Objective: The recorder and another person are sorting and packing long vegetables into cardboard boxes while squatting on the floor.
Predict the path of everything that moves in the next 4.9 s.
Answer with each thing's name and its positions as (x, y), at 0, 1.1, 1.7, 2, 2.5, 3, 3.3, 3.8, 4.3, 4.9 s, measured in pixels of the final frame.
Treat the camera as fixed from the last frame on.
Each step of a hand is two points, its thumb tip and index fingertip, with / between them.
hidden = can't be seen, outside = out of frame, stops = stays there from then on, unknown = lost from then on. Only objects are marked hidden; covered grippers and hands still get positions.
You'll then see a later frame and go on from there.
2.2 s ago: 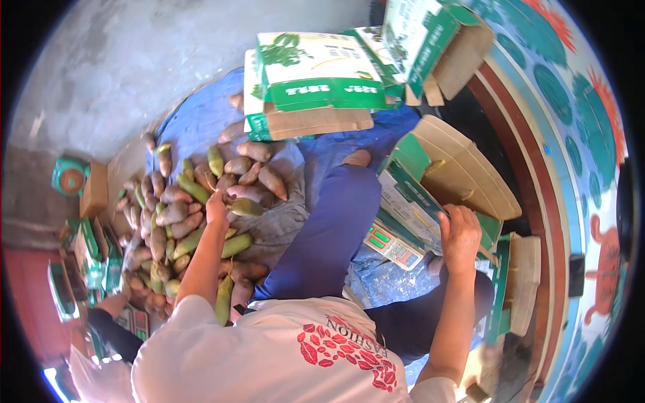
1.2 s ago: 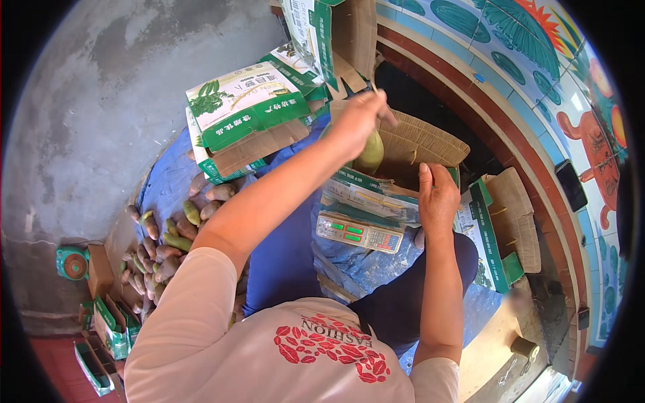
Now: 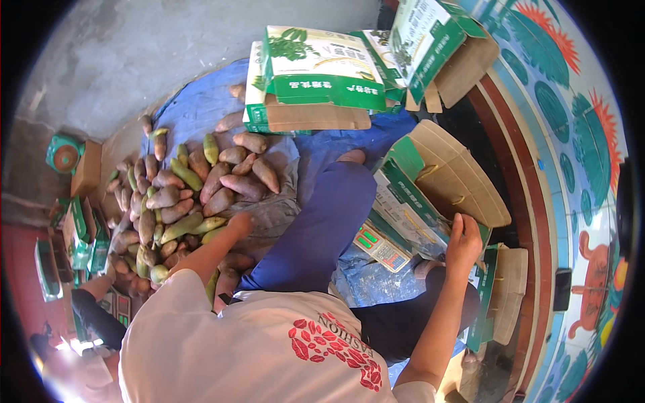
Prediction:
reddish sweet potato: (226, 285) hidden hidden (232, 261) (315, 122) (450, 195) (444, 208) hidden hidden hidden
left hand: (255, 223)/(251, 220) (238, 292)/(243, 273) (234, 282)/(237, 259) (235, 257)/(231, 231) (290, 129)/(267, 109) (442, 183)/(431, 149) (442, 182)/(439, 157) (340, 136)/(337, 125) (235, 247)/(233, 242) (236, 273)/(234, 256)
right hand: (459, 216)/(460, 218) (461, 217)/(462, 219) (460, 218)/(461, 220) (463, 221)/(463, 224) (478, 226)/(476, 229) (475, 228)/(474, 233) (470, 227)/(469, 233) (432, 235)/(445, 227) (468, 232)/(472, 226) (567, 269)/(566, 259)

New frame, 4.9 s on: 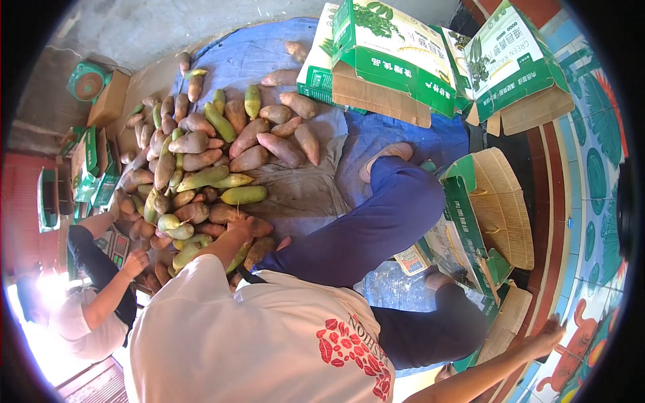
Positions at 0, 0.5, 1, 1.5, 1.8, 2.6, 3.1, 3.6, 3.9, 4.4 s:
brownish red sweet potato: (258, 228) (258, 228) (260, 228) (277, 213) (282, 205) (313, 162) (470, 164) (466, 207) stops
left hand: (249, 237)/(250, 218) (254, 238)/(248, 216) (257, 244)/(247, 223) (291, 209)/(273, 201) (291, 207)/(271, 191) (310, 172)/(295, 148) (471, 186)/(481, 141) (476, 178)/(487, 151) (382, 142)/(383, 121) unknown
right hand: (562, 326)/(563, 316) (535, 297)/(532, 290) (533, 299)/(530, 293) (531, 300)/(529, 294) (529, 299)/(527, 294) (519, 285)/(518, 281) (501, 273)/(501, 272) (490, 271)/(497, 267) (475, 271)/(485, 263) (504, 263)/(505, 263)

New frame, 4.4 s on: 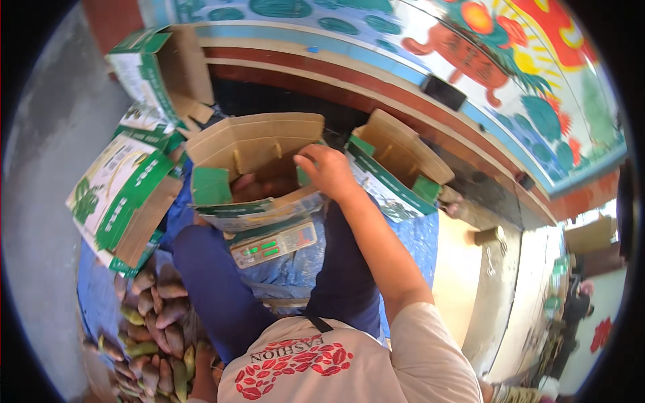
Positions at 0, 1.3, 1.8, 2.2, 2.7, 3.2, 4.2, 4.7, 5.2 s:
purple sweet potato: hidden hidden hidden hidden (230, 336) (206, 328) (201, 323) stops
plump green radish: (204, 356) (204, 356) (204, 356) (204, 356) (204, 356) (204, 356) (208, 365) (207, 365) (163, 320)
open green and white cardboard box: (258, 171) (265, 171) (265, 170) (265, 171) (277, 167) (276, 161) (283, 156) (281, 163) (266, 170)
right hand: (298, 160)/(302, 157) (334, 146)/(337, 150) (331, 148)/(334, 152) (328, 147)/(332, 150) (350, 141)/(353, 147) (353, 131)/(353, 134) (352, 124)/(353, 128) (342, 128)/(345, 131) (324, 141)/(324, 142)

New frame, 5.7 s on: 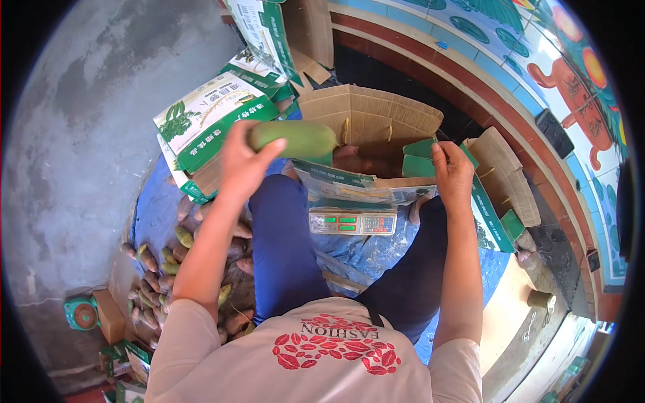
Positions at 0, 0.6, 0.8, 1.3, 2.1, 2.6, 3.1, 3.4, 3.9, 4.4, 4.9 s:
plump green radish: (292, 139) (379, 172) hidden hidden hidden hidden hidden hidden hidden hidden hidden
tan sweet potato: hidden hidden hidden hidden hidden hidden hidden (255, 330) (259, 323) (249, 321) (204, 294)
open green and white cardboard box: (369, 149) (370, 150) (367, 152) (362, 152) (358, 154) (361, 163) (365, 148) stops
left hand: (279, 142)/(261, 128) (271, 153)/(263, 139) (231, 211)/(227, 204) (262, 308)/(258, 303) (264, 307)/(264, 304) (248, 299)/(246, 290) (270, 316)/(269, 310) (283, 324)/(279, 317) (300, 323)/(283, 310) (294, 325)/(269, 315) (248, 308)/(230, 287)
right hand: (436, 146)/(438, 148) (432, 147)/(435, 150) (430, 145)/(433, 147) (458, 128)/(453, 130) (395, 135)/(399, 135) (404, 133)/(409, 136) (416, 136)/(417, 139) (434, 137)/(434, 138) (444, 138)/(444, 138) stops

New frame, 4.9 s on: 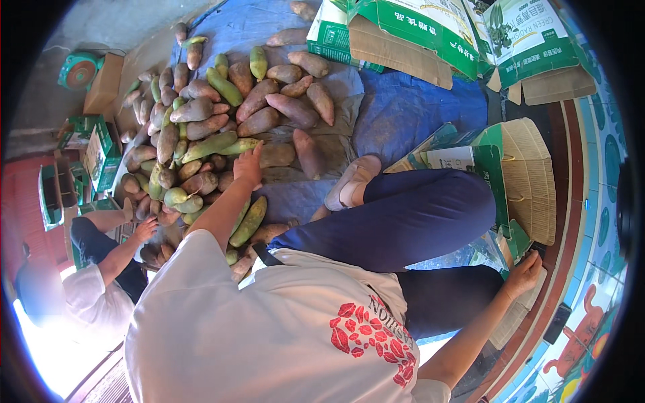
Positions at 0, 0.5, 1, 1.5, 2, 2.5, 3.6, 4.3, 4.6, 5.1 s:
long green radish: (234, 214) (234, 214) (234, 214) (239, 211) (244, 208) (249, 205) (277, 164) (363, 51) (529, 128) (514, 200)
open green and white cardboard box: (496, 183) (496, 183) (498, 186) (499, 187) (498, 187) (501, 187) (507, 193) (513, 212) (518, 217) (532, 220)
left hand: (259, 178)/(260, 145) (302, 194)/(313, 185) (267, 215)/(275, 203) (248, 221)/(253, 199) (253, 211)/(246, 190) (253, 211)/(251, 194) (274, 146)/(266, 148) outside/(282, 2) outside/(498, 17) (528, 163)/(520, 164)
right hand: (535, 252)/(533, 251) (532, 255)/(532, 253) (532, 254)/(532, 252) (532, 254)/(532, 253) (533, 255)/(532, 255) (531, 254)/(531, 254) (528, 256)/(527, 256) (536, 255)/(534, 256) (536, 257)/(534, 257) (536, 269)/(532, 266)

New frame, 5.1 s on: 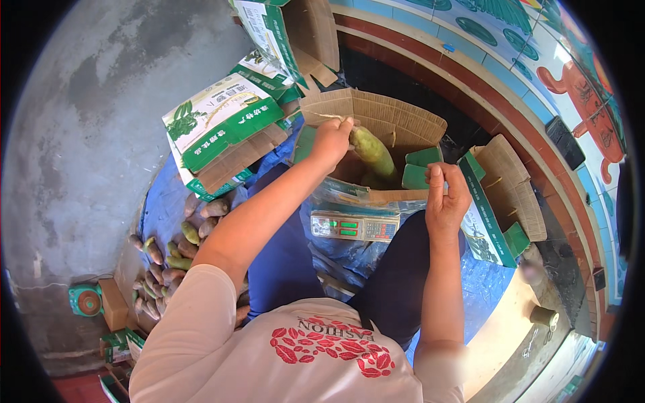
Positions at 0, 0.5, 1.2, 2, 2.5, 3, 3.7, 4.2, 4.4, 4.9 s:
long green radish: (371, 151) (372, 160) (362, 163) (362, 163) (380, 183) (384, 156) (232, 194) (225, 254) (251, 275) (264, 296)
left hand: (349, 116)/(353, 122) (348, 141)/(345, 140) (302, 151)/(298, 141) (316, 162)/(310, 165) (320, 164)/(315, 169) (334, 162)/(325, 158) (285, 188)/(240, 156) (221, 271)/(207, 255) (242, 286)/(232, 273) (266, 286)/(261, 279)
right hand: (436, 167)/(433, 169) (421, 164)/(416, 167) (450, 175)/(442, 173) (390, 144)/(393, 141) (349, 160)/(349, 160) (395, 122)/(390, 118) (364, 352)/(284, 179) (393, 182)/(384, 158) (400, 181)/(390, 166) (438, 211)/(432, 198)

